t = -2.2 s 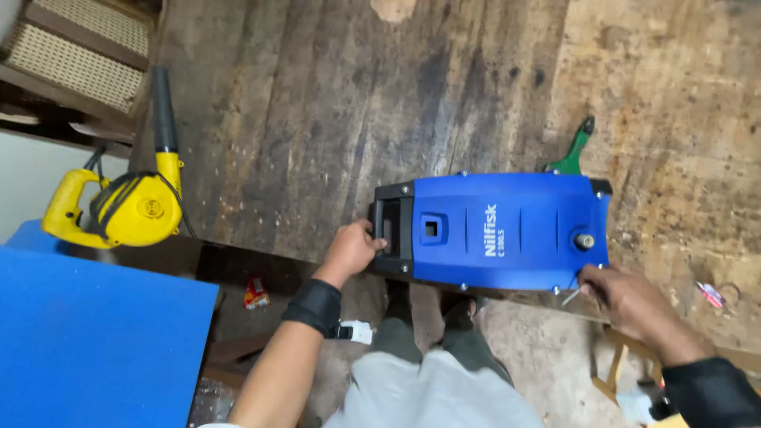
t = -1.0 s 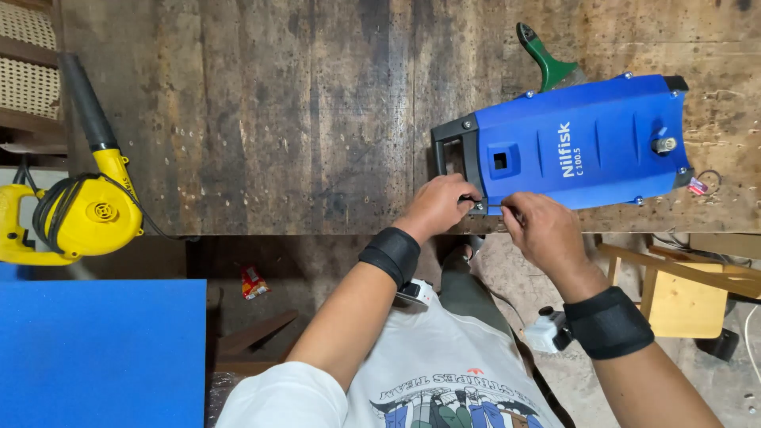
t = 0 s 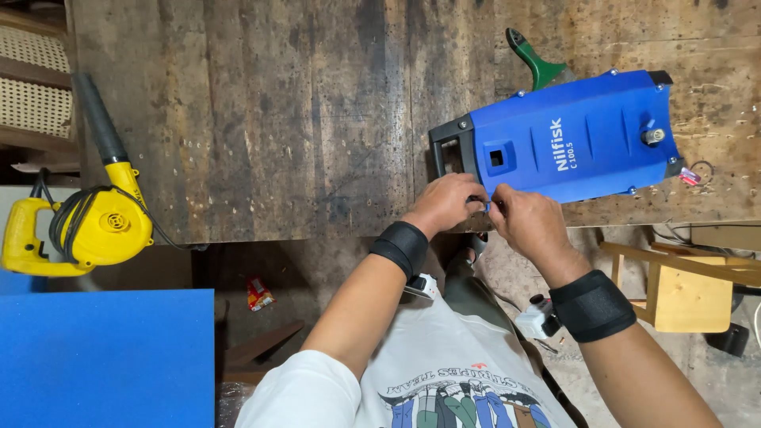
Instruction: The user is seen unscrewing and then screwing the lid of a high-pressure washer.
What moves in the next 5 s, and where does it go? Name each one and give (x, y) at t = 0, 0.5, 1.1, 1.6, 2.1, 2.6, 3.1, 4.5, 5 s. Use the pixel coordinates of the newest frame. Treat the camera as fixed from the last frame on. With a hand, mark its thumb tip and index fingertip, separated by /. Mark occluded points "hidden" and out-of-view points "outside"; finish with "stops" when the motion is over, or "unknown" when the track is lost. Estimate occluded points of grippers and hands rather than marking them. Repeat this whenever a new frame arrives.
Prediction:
blue Nilfisk pressure washer: (555, 143) (557, 143) (557, 147) (559, 145) (558, 146) (575, 139) (567, 147) stops
right hand: (490, 204)/(500, 201) (490, 208)/(500, 203) (491, 211)/(502, 202) (489, 210)/(487, 196) (492, 203)/(508, 203) (501, 203)/(506, 193) (498, 220)/(490, 207) (438, 308)/(450, 309) (450, 302)/(458, 289)

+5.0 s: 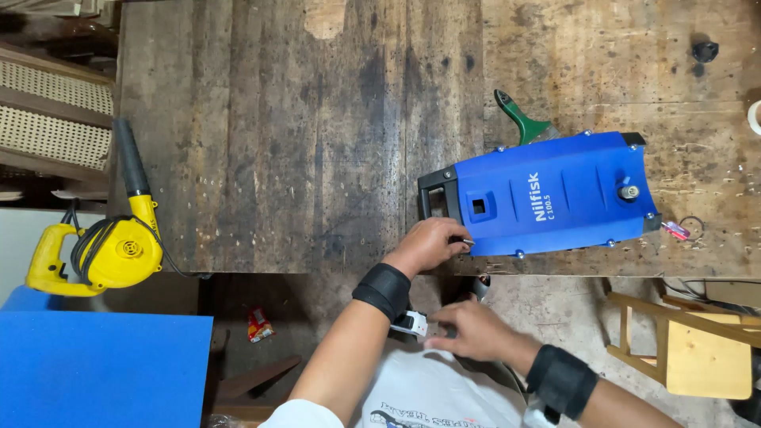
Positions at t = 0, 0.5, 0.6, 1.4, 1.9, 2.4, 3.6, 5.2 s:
right hand: (428, 342)/(438, 329) (464, 267)/(467, 241) (467, 260)/(468, 245) (466, 258)/(464, 245) (469, 257)/(473, 250) (468, 256)/(473, 251) (473, 263)/(469, 252) unknown

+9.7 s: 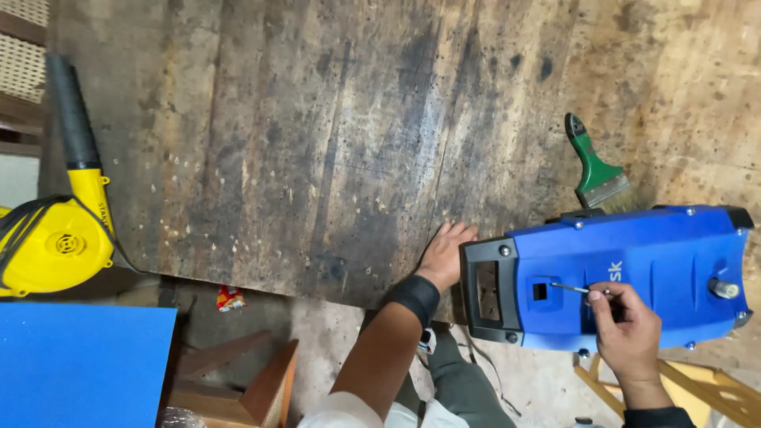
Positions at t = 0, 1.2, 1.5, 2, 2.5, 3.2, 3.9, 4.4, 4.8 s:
blue Nilfisk pressure washer: (609, 281) (630, 281) (609, 292) (605, 290) (600, 292) (607, 293) (598, 296) (599, 293) (603, 285)
small metal hex key: (571, 288) (582, 298) (557, 297) (532, 247) (516, 252) (504, 245) (505, 246) (503, 247) (515, 248)
left hand: (474, 249)/(476, 243) (484, 290)/(461, 262) (468, 271)/(452, 239) (489, 250)/(483, 210) (485, 252)/(494, 230) (490, 243)/(495, 232) (495, 251)/(496, 240) stops
right hand: (595, 295)/(595, 291) (608, 300)/(600, 293) (584, 299)/(576, 292) (549, 243)/(545, 244) (528, 251)/(534, 244) (511, 243)/(523, 241) (511, 255)/(519, 246) (528, 256)/(515, 241) (513, 253)/(524, 235)

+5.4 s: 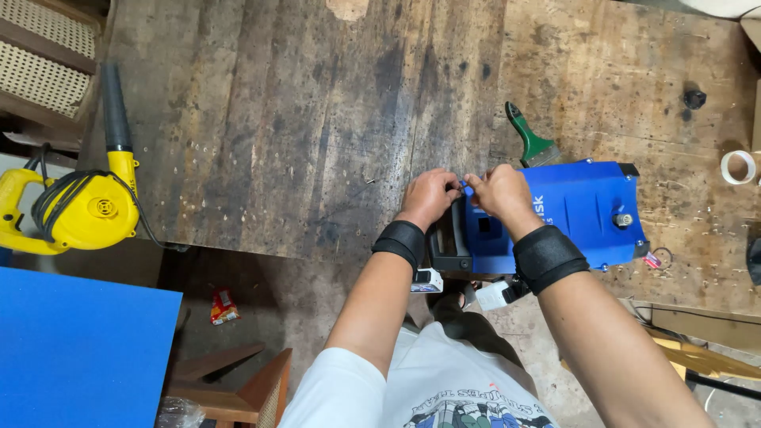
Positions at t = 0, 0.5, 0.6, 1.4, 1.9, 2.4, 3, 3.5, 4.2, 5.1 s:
right hand: (466, 177)/(482, 198) (464, 179)/(472, 181) (464, 189)/(469, 188) (457, 187)/(471, 207) (452, 188)/(474, 197) (472, 193)/(478, 190) (472, 173)/(489, 173) (473, 177)/(492, 194) (476, 186)/(479, 182) (479, 194)/(479, 183)

